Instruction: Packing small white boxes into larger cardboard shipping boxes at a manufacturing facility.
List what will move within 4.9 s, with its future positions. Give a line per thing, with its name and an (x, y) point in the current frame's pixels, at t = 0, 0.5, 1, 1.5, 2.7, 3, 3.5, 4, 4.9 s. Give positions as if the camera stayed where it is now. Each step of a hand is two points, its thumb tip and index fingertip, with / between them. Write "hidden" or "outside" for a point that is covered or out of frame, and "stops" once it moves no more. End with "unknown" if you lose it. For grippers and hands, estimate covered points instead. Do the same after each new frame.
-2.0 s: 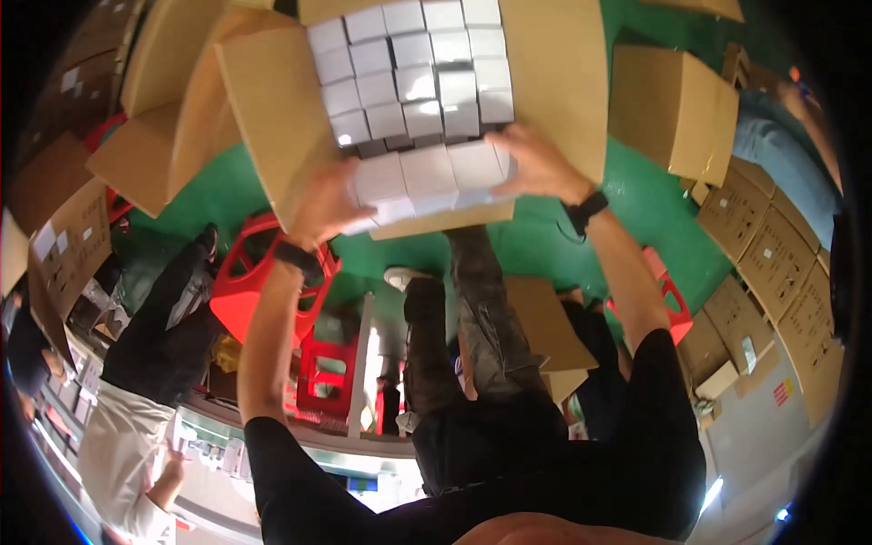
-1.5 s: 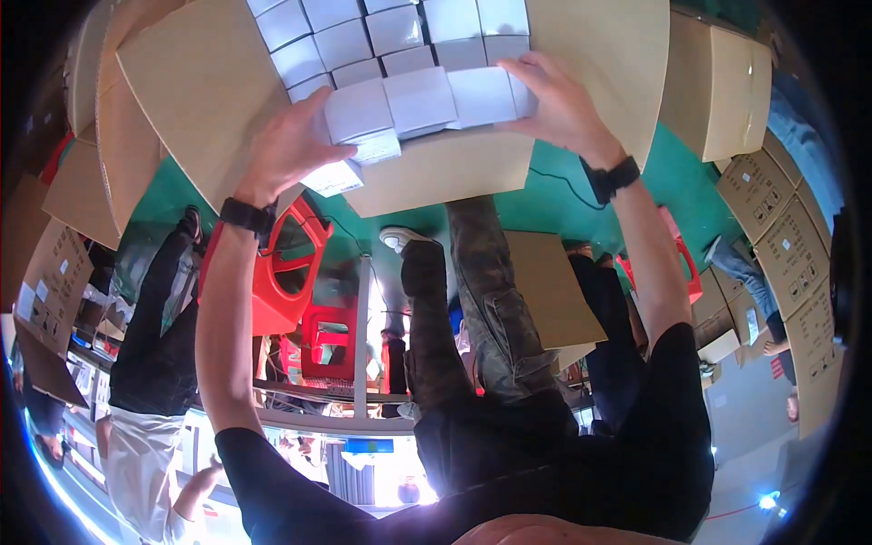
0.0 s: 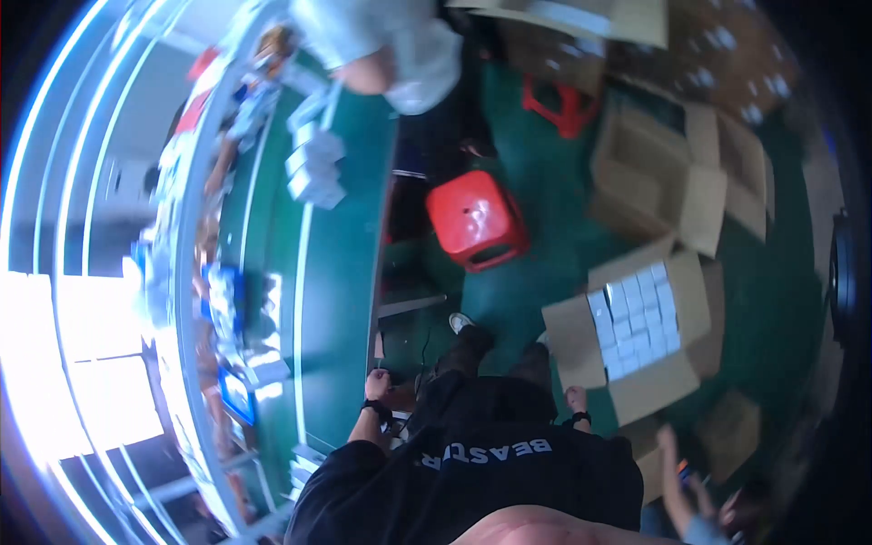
row of small white boxes: (316, 166) (316, 166) (333, 171) (318, 187) (319, 258) (317, 264) (314, 266) (317, 322) (324, 318)
small white box: hidden hidden hidden hidden hidden hidden hidden (286, 192) (314, 179)
left hand: (389, 374)/(390, 375) (384, 377)/(367, 371) (383, 359)/(370, 361) (340, 203)/(305, 215) (330, 279)/(301, 282) (329, 278)/(300, 282) (326, 290)/(297, 293) (326, 351)/(298, 348) (325, 353)/(298, 351)
right hand: (570, 385)/(568, 390) (426, 264)/(417, 249) (322, 144)/(305, 145) (321, 161)/(303, 168) (322, 148)/(310, 143) (345, 119)/(325, 126) (327, 236)/(299, 238) (323, 300)/(293, 293) (340, 165)/(317, 154)

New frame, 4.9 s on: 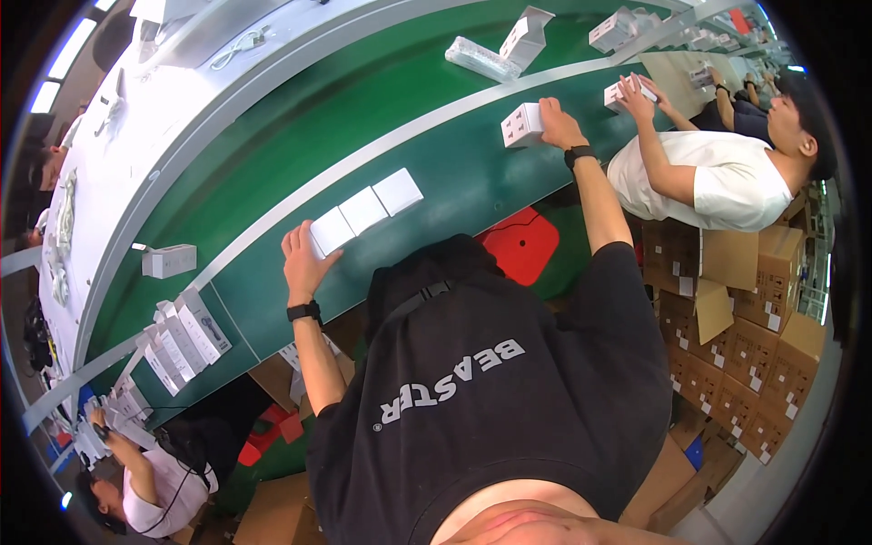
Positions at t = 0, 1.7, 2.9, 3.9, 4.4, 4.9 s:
cardboard shipping box: (465, 478) (465, 478) (452, 475) (429, 456) stops
cardboard shipping box: (613, 410) (613, 410) (613, 410) (613, 410) (564, 382) (525, 392)
row of small white boxes: hidden (499, 397) (426, 432) hidden hidden hidden
row of small white boxes: (362, 213) hidden hidden hidden hidden (344, 184)
left hand: (337, 254)/(309, 223) (509, 316)/(511, 312) (458, 399)/(463, 398) (549, 306)/(549, 296) (474, 387)/(472, 385) (450, 365)/(446, 361)
right hand: (538, 136)/(539, 102) (477, 444)/(469, 449) (413, 455)/(412, 455) (307, 376)/(305, 370) (456, 412)/(448, 408) (431, 414)/(427, 413)

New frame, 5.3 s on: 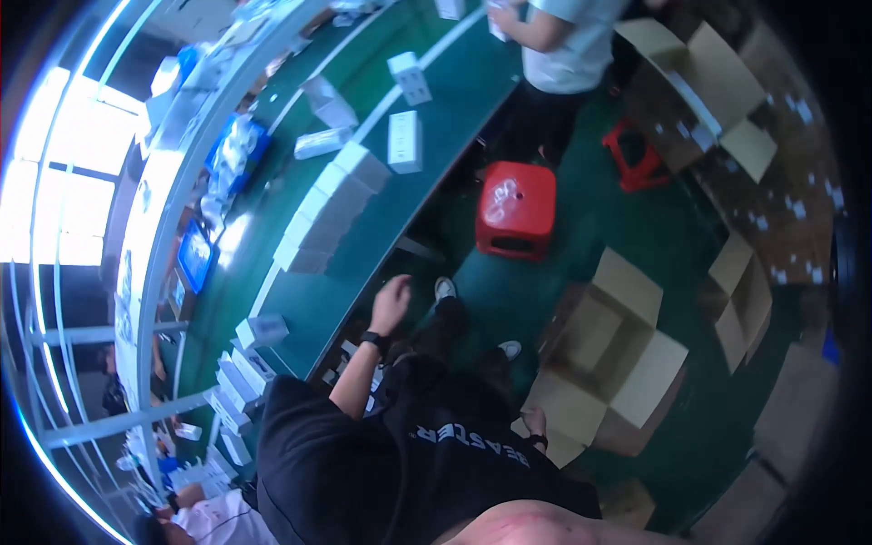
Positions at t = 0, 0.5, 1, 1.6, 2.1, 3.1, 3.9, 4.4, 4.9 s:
row of small white boxes: (327, 207) (342, 208) (336, 224) (453, 242) (622, 351) (610, 354) (621, 350) (621, 350) hidden
small white box: (403, 142) (403, 142) (403, 142) (403, 142) (403, 142) (403, 142) (403, 142) (403, 142) (381, 153)
left hand: (404, 292)/(405, 281) (320, 269)/(288, 248) (318, 262)/(294, 241) (395, 238)/(410, 201) (626, 312)/(651, 313) (622, 317)/(636, 326) (519, 282)/(524, 278) (386, 328)/(387, 326) (360, 257)/(345, 239)
right hand: (524, 408)/(527, 408) (391, 172)/(358, 147) (374, 194)/(343, 175) (501, 284)/(511, 250) (604, 385)/(630, 389) (603, 367)/(615, 376) (551, 366)/(557, 364) (487, 216)/(494, 212) (373, 177)/(402, 173)

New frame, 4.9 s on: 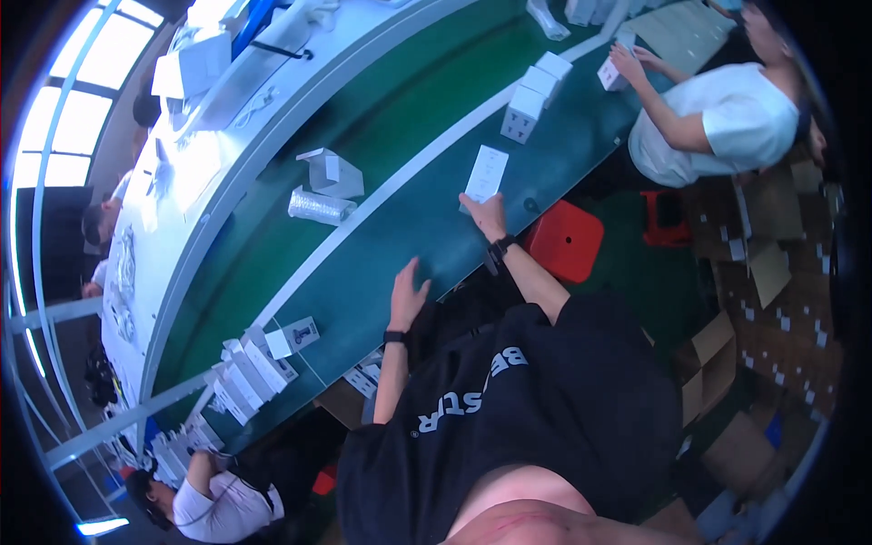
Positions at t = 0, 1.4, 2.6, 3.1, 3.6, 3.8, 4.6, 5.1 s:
small white box: (485, 176) (502, 143) (381, 261) (373, 262) (373, 262) (373, 262) hidden hidden
row of small white boxes: (534, 95) (541, 107) (408, 228) (404, 226) (400, 229) (402, 226) (390, 240) (418, 240)
small white box: (292, 338) (292, 338) (292, 338) (293, 329) (305, 321) (312, 316) (354, 274) hidden
left hand: (431, 280)/(418, 257) (508, 160)/(485, 126) (396, 271)/(369, 240) (318, 318)/(293, 294) (298, 311)/(280, 311) (306, 303)/(296, 305) (364, 294)/(339, 260) (365, 269)/(361, 232)
right hand: (461, 192)/(488, 193) (568, 91)/(544, 65) (445, 225)/(413, 197) (451, 219)/(409, 185) (443, 222)/(402, 189) (442, 221)/(407, 189) (437, 228)/(406, 199) (464, 248)/(457, 221)

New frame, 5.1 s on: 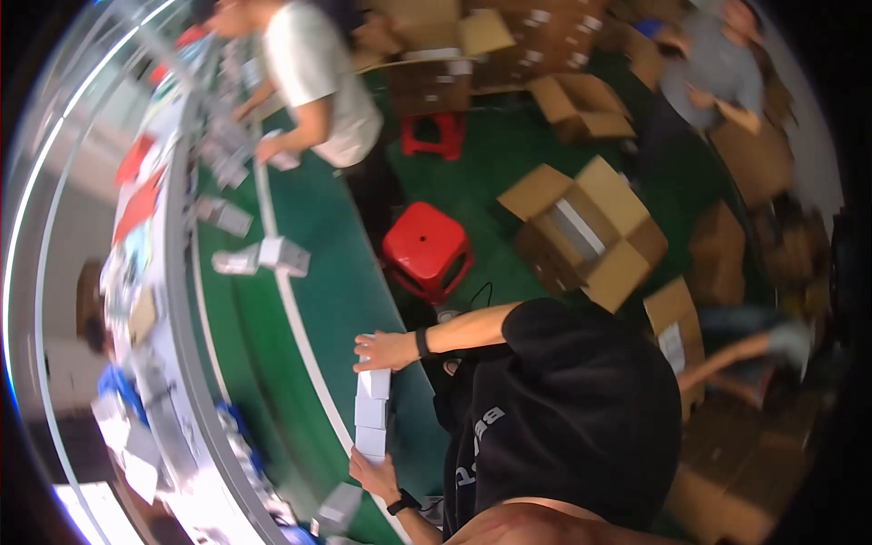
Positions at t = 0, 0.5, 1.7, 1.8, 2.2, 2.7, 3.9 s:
row of small white boxes: (372, 402) (537, 287) (572, 239) (571, 243) (576, 237) (576, 237) hidden
small white box: (338, 508) hidden hidden hidden hidden hidden (421, 498)
left hand: (387, 452)/(353, 445) (479, 307)/(492, 268) (551, 228)/(563, 219) (552, 228)/(565, 220) (544, 227)/(549, 223) (462, 410)/(460, 411) (429, 491)/(406, 516)
right hand: (391, 365)/(362, 366) (574, 304)/(577, 279) (588, 264)/(597, 250) (587, 267)/(596, 253) (580, 273)/(587, 264) (583, 321)/(580, 320) (446, 327)/(432, 325)

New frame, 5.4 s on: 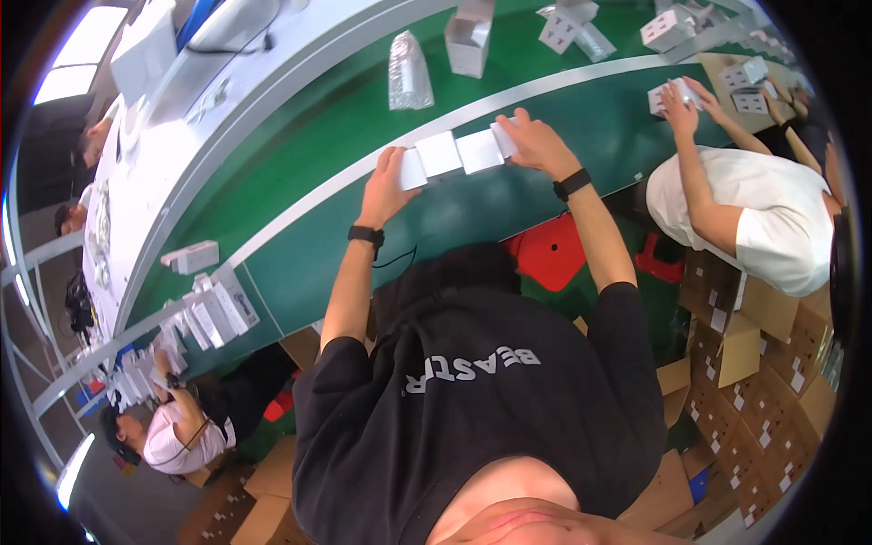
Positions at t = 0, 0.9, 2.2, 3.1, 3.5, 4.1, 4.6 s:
small white box: (410, 169) (309, 245) (311, 246) (322, 244) (318, 250) stops
row of small white boxes: (461, 151) (351, 228) (335, 228) (352, 223) (360, 218) stops
small white box: hidden (550, 120) (550, 120) (550, 120) (546, 125) (479, 154) (413, 184)
left hand: (419, 190)/(403, 148) (316, 251)/(283, 237) (323, 256)/(292, 223) (334, 256)/(314, 223) (340, 265)/(317, 223) stops
right hand: (515, 156)/(500, 119) (397, 225)/(372, 182) (342, 229)/(333, 196) (408, 219)/(383, 172) (551, 107)/(540, 76) (468, 130)/(493, 124) (429, 196)/(403, 162)

